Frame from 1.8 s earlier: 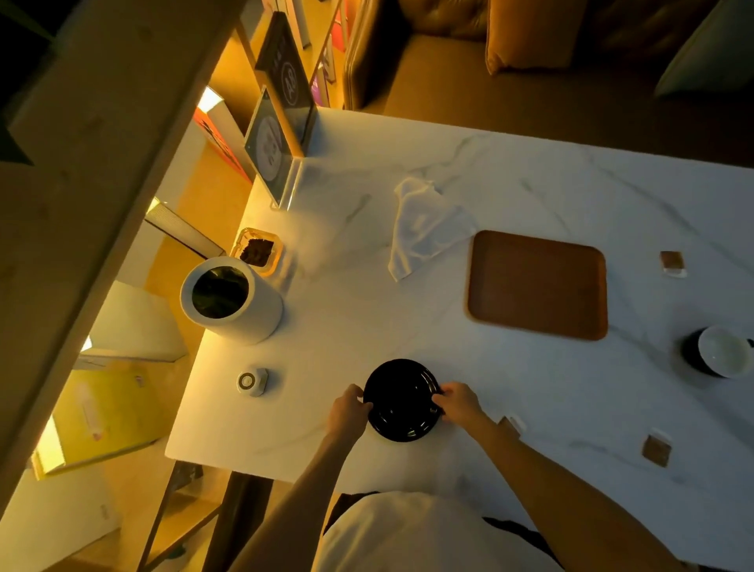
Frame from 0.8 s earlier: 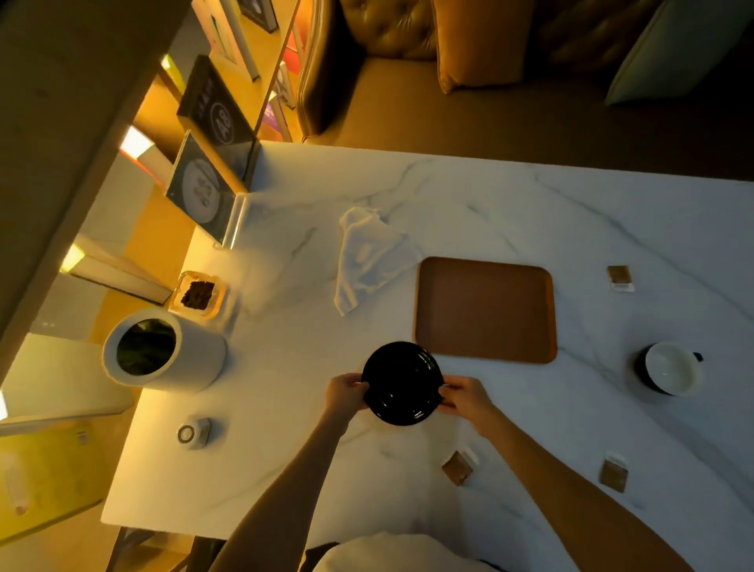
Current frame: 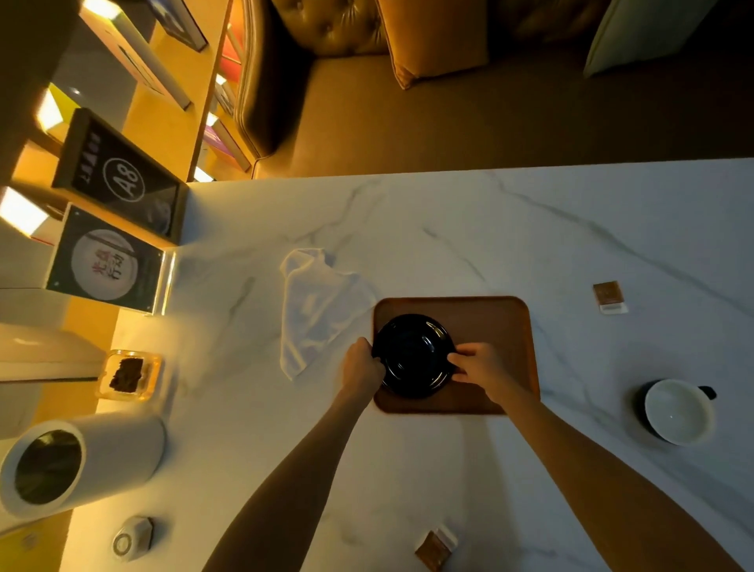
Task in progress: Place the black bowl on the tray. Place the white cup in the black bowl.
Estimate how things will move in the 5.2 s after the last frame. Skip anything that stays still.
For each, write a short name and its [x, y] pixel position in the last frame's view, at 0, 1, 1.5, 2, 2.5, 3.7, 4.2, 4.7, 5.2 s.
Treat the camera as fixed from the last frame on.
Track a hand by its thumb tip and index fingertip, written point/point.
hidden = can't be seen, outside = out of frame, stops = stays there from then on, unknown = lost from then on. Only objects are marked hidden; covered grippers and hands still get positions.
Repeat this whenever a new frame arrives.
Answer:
white cup with black handle: [676, 412] [676, 412] [676, 412] [676, 412] [676, 412] [674, 411] [662, 413] [571, 451] [477, 481]
left hand: [373, 363]/[371, 357] [371, 356]/[373, 357] [371, 356]/[372, 358] [369, 386]/[355, 385] [367, 473]/[346, 441] [676, 413]/[647, 389] [668, 430]/[657, 411] [579, 493]/[551, 441] [481, 555]/[466, 490]
right hand: [450, 360]/[456, 350] [452, 352]/[453, 348] [453, 354]/[454, 350] [470, 396]/[473, 382] [500, 481]/[515, 445] [727, 441]/[720, 429] [705, 440]/[696, 407] [621, 472]/[598, 440] [523, 511]/[511, 467]

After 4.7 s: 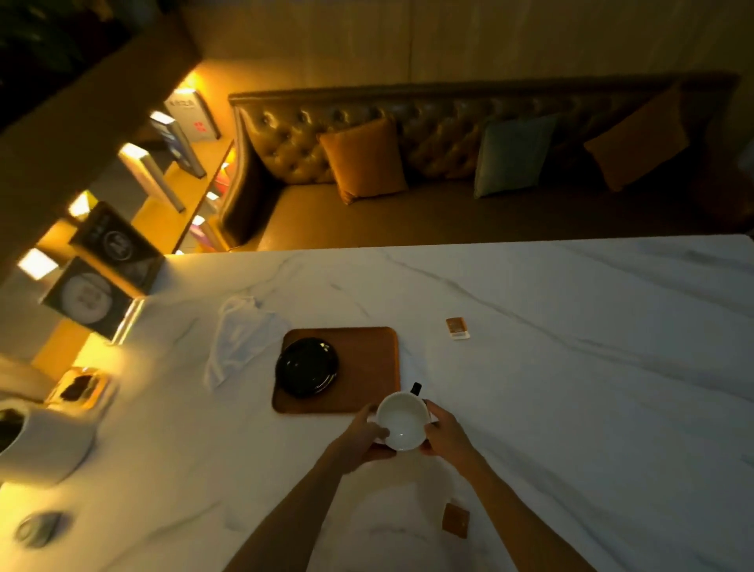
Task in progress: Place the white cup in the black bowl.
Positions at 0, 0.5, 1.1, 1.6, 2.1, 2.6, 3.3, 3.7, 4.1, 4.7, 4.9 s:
white cup with black handle: [403, 421] [317, 430] [289, 408] [306, 366] stops
left hand: [390, 436]/[383, 408] [300, 462]/[303, 427] [272, 431]/[272, 407] [290, 382]/[293, 363] [292, 381]/[295, 363] [293, 378]/[295, 360] [304, 375]/[290, 343] [300, 376]/[292, 344] [296, 379]/[291, 346] [296, 382]/[290, 344] [289, 385]/[281, 343]
right hand: [424, 423]/[413, 404] [334, 431]/[337, 410] [300, 415]/[295, 389] [313, 371]/[319, 348] [312, 368]/[319, 349] [312, 365]/[320, 347] [300, 381]/[318, 339] [305, 381]/[318, 337] [307, 381]/[318, 337] [305, 381]/[319, 337] [306, 377]/[325, 336]

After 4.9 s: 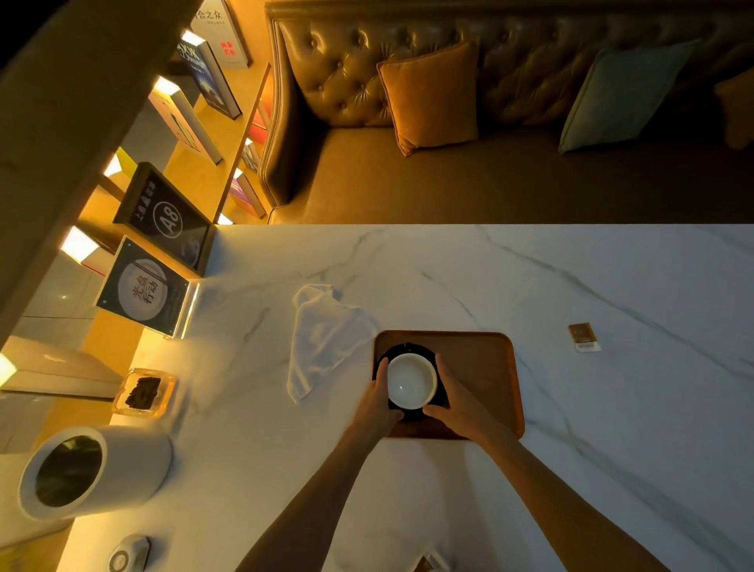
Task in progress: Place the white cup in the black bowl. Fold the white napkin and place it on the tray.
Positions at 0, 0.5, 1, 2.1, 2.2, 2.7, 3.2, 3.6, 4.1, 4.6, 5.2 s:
white napkin: [325, 336] [325, 336] [325, 336] [318, 341] [308, 351] [291, 457] [481, 497] [693, 455] outside [753, 502] outside
left hand: [400, 414]/[383, 358] [387, 473]/[365, 432] [371, 475]/[357, 450] [294, 413]/[292, 405] [286, 417]/[283, 418] [224, 414]/[187, 383] [580, 538]/[516, 453] outside/[692, 546] outside outside outside
right hand: [422, 406]/[438, 353] [483, 474]/[494, 433] [460, 474]/[465, 440] [300, 416]/[299, 388] [283, 421]/[289, 409] [232, 409]/[229, 414] [638, 507]/[605, 491] outside outside outside outside

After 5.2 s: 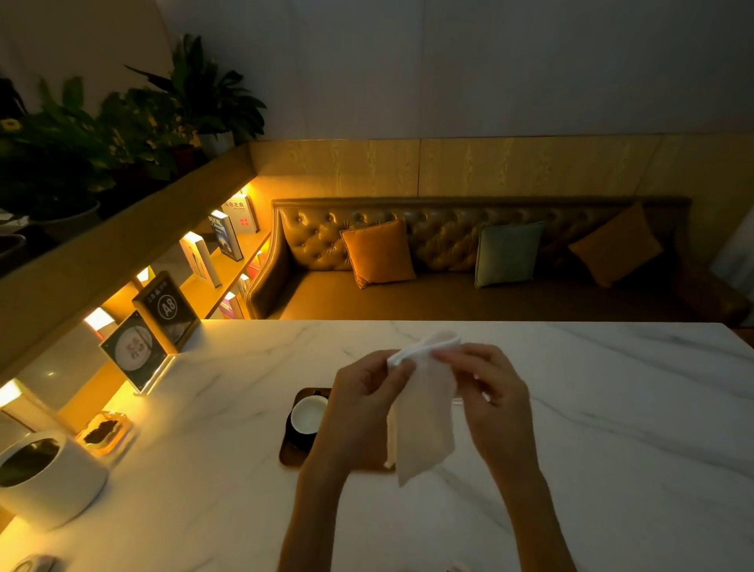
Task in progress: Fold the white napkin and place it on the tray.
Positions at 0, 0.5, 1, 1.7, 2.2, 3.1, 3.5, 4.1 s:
white napkin: [422, 405] [404, 416] [385, 447] [417, 398] [430, 369] [453, 330] [460, 342] [471, 351]
left hand: [412, 361]/[423, 351] [376, 362]/[380, 359] [373, 376]/[370, 348] [389, 419]/[395, 403] [398, 389]/[395, 387] [412, 334]/[408, 308] [420, 339]/[421, 330] [434, 356]/[434, 350]
right hand: [443, 368]/[440, 344] [442, 356]/[445, 345] [379, 378]/[376, 361] [424, 325]/[424, 309] [442, 310]/[444, 295] [479, 281]/[482, 268] [485, 288]/[488, 274] [484, 293]/[485, 277]

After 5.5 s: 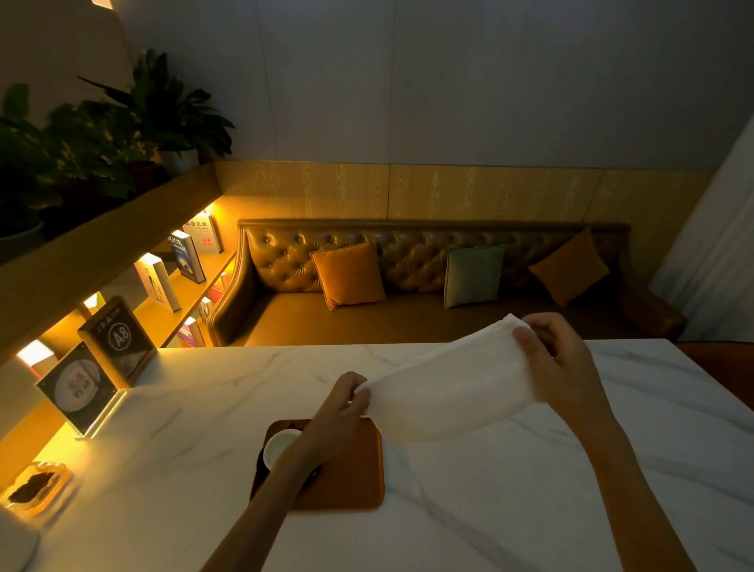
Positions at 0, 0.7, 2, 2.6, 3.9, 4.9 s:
white napkin: [454, 384] [433, 373] [410, 425] [394, 427] [404, 431] [415, 433]
left hand: [369, 383]/[373, 393] [341, 335]/[340, 336] [392, 388]/[390, 394] [387, 398]/[393, 401] [383, 418]/[373, 397] [374, 427]/[378, 406]
right hand: [518, 331]/[519, 320] [525, 344]/[533, 340] [424, 391]/[426, 391] [400, 408]/[397, 401] [442, 410]/[429, 406] [451, 425]/[444, 402]

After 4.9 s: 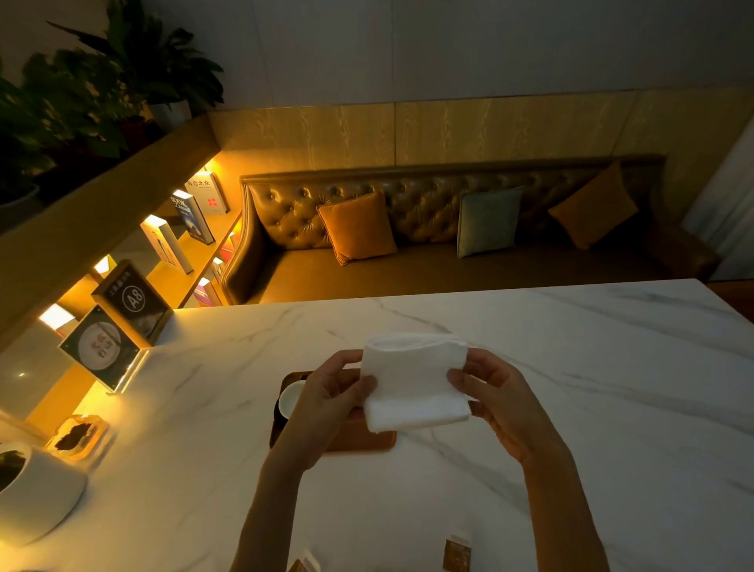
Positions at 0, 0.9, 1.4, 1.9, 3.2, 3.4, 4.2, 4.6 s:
white napkin: [415, 382] [423, 387] [409, 371] [399, 373] [366, 422] stops
left hand: [373, 377]/[376, 356] [357, 394]/[398, 397] [375, 384]/[376, 346] [367, 363]/[369, 346] [341, 406]/[344, 406] [343, 414]/[344, 415] [362, 460]/[351, 423] [365, 456]/[352, 429]
right hand: [452, 373]/[446, 351] [461, 372]/[458, 376] [446, 386]/[441, 346] [439, 358]/[429, 352] [385, 413]/[390, 414] [384, 415]/[391, 415] [378, 446]/[384, 415] [373, 448]/[388, 428]

